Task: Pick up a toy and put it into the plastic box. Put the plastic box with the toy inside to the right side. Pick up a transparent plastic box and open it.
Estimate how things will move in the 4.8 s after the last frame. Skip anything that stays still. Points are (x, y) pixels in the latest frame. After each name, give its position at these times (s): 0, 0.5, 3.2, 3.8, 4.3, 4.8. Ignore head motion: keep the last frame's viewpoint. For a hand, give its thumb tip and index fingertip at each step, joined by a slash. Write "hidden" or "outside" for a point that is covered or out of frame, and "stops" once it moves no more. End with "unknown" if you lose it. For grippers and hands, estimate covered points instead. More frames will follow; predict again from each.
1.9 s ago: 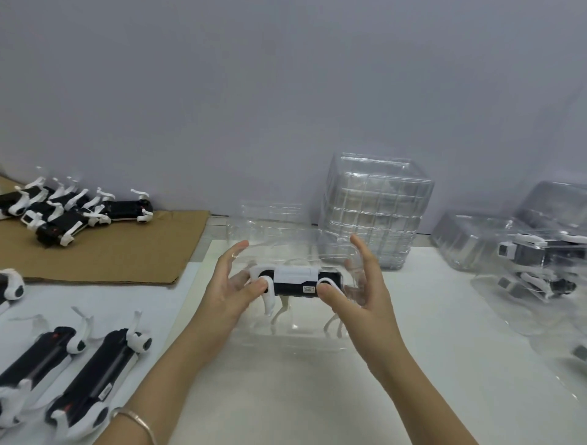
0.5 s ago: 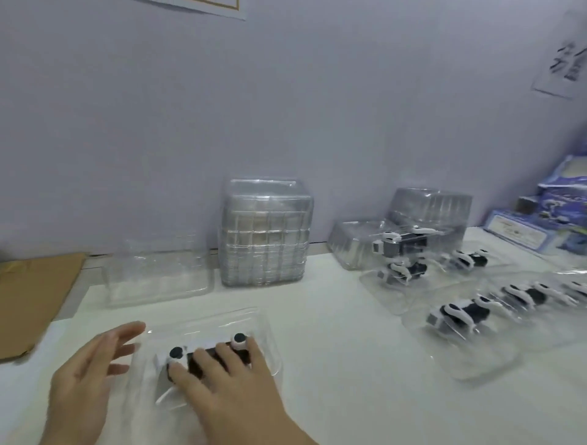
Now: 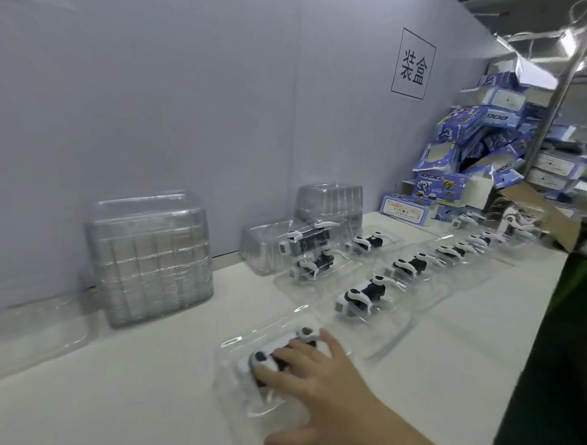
clear plastic tray: (147, 229) (147, 229) (153, 226) (155, 230) (138, 246) (140, 205)

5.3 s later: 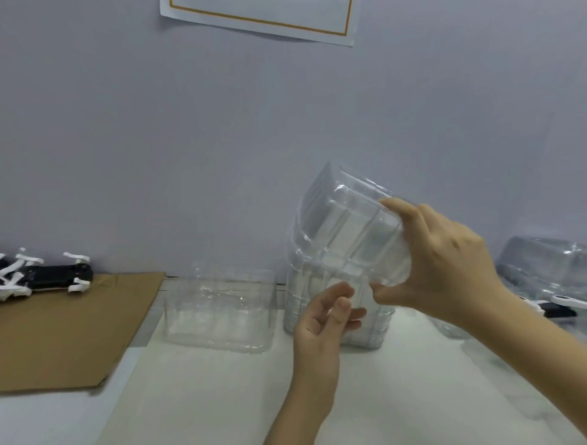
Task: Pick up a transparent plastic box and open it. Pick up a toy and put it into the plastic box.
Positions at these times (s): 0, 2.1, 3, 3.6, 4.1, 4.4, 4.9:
black and white toy robot dog: hidden hidden hidden (323, 303) (319, 304) (273, 349) (261, 365)
clear plastic tray: (350, 229) hidden (286, 389) (286, 389) (270, 383) (262, 387) (260, 390)

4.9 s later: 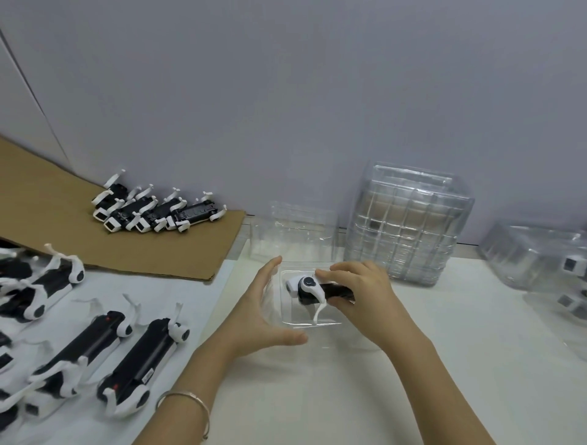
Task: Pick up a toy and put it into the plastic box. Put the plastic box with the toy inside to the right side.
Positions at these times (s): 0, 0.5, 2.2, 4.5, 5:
black and white toy robot dog: (321, 291) (324, 285) (325, 270) hidden hidden
clear plastic tray: (321, 305) (317, 315) (321, 284) hidden hidden
left hand: (311, 340)/(284, 254) (306, 276)/(264, 251) (309, 278)/(277, 231) unknown
right hand: (328, 292)/(313, 268) (357, 275)/(348, 263) (349, 277)/(376, 239) unknown

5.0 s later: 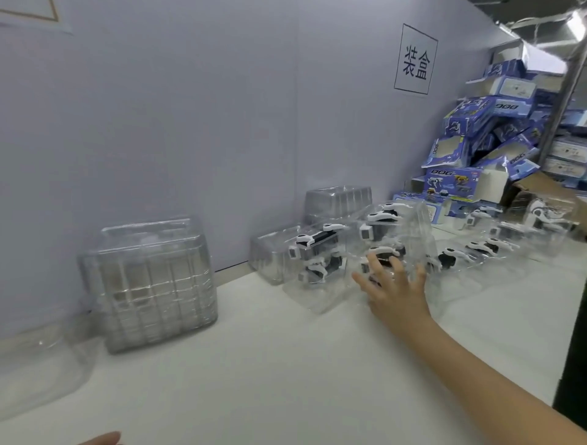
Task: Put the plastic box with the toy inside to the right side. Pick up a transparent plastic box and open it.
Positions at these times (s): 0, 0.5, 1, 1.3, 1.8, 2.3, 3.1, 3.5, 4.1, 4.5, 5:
clear plastic tray: hidden hidden (154, 262) (154, 262) (154, 262) (155, 254) (160, 250) (147, 231) (133, 238) (127, 259) (147, 281)
clear ribbed plastic tray: (149, 257) (149, 257) (149, 257) (146, 254) (146, 250) (149, 243) (159, 241) (149, 222) (151, 229) (157, 246) (173, 267)

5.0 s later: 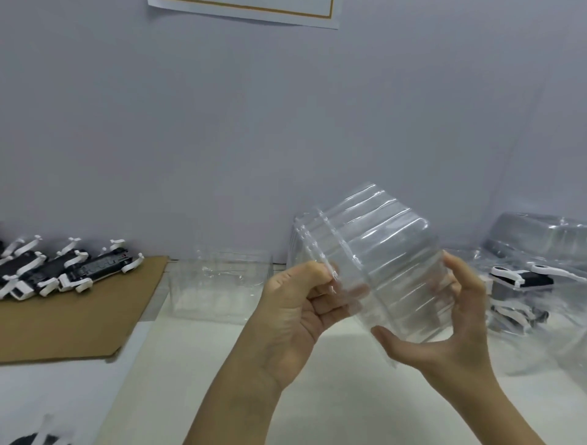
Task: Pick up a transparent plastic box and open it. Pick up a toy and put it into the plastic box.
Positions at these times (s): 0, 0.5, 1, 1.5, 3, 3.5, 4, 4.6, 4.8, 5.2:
black and white toy robot dog: (99, 266) (99, 266) (99, 266) (99, 266) hidden hidden hidden (302, 310) (281, 338) (247, 381)
clear plastic tray: (367, 268) (375, 287) (389, 283) (246, 407) (246, 407) (246, 407) (246, 407) (246, 407) (248, 442) (245, 427)
clear ribbed plastic tray: (382, 261) (387, 277) (414, 254) (366, 193) (344, 230) stops
left hand: (341, 281)/(345, 279) (369, 287)/(348, 260) (346, 274)/(341, 251) (229, 366)/(226, 359) unknown
right hand: (376, 340)/(432, 252) (385, 349)/(428, 265) (413, 316)/(469, 244) (369, 228)/(390, 173) unknown

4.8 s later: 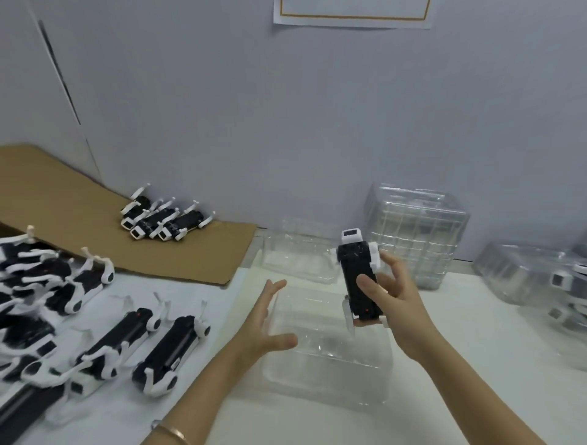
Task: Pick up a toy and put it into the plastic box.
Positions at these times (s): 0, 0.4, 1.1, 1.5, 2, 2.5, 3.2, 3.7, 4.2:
black and white toy robot dog: (360, 278) (326, 307) (319, 313) (319, 315) (328, 322) (328, 320) (330, 303) (332, 296) (341, 310)
clear plastic tray: (328, 349) (326, 340) (326, 346) (324, 345) (325, 339) (331, 339) (329, 308) (331, 302) (342, 319)
left hand: (305, 348)/(292, 280) (303, 360)/(288, 285) (303, 355)/(292, 288) (304, 355)/(302, 302) (303, 335)/(292, 274) (312, 331)/(285, 279) (304, 299)/(285, 258) (306, 299)/(295, 256) (318, 306)/(298, 257)
right hand: (358, 280)/(370, 250) (334, 318)/(319, 291) (317, 323)/(306, 298) (320, 324)/(307, 301) (360, 289)/(367, 256) (351, 323)/(364, 286) (357, 313)/(378, 275) (355, 305)/(387, 277) (366, 314)/(386, 262)

